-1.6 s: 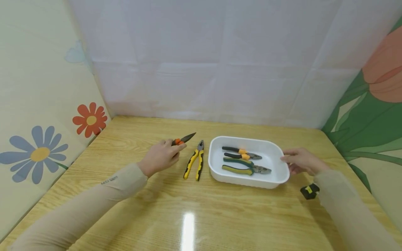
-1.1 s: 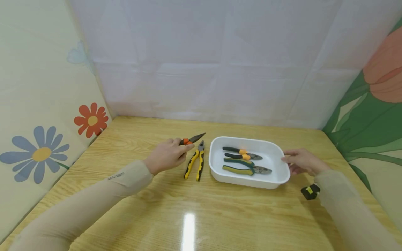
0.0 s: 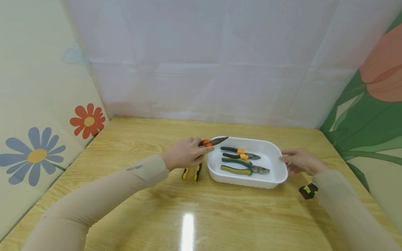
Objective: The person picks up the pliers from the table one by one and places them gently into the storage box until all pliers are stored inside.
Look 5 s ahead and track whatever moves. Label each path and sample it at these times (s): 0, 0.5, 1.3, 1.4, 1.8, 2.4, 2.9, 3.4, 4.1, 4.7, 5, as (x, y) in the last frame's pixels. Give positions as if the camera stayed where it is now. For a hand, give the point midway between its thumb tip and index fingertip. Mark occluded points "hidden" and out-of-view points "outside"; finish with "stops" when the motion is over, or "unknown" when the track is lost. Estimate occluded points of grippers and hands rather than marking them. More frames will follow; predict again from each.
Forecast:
orange and black needle-nose pliers: (206, 143) (214, 143) (224, 144) (224, 144) (228, 145) (235, 146) (242, 150) (249, 158) (246, 160) stops
left hand: (213, 153) (220, 153) (229, 155) (229, 154) (233, 155) (241, 156) (247, 160) (254, 168) (252, 171) (239, 159) (232, 152)

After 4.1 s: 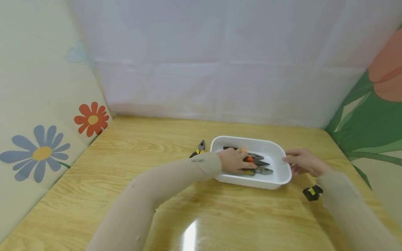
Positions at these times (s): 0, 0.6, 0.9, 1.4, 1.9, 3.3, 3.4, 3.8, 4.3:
left hand: (255, 172) (242, 159) (234, 152) (217, 147) (207, 151) (208, 164) stops

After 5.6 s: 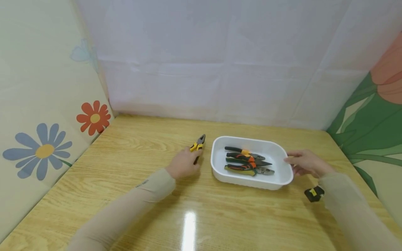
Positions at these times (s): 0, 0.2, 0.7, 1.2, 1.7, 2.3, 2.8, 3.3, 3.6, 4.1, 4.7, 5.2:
yellow and black combination pliers: (195, 149) (194, 147) (195, 142) (197, 141) (202, 140) (209, 140) (216, 142) (221, 143) (226, 143) (232, 145) (240, 148) (247, 153)
left hand: (204, 159) (203, 157) (202, 153) (203, 150) (208, 150) (215, 152) (220, 153) (225, 154) (228, 155) (234, 157) (241, 160) (246, 165)

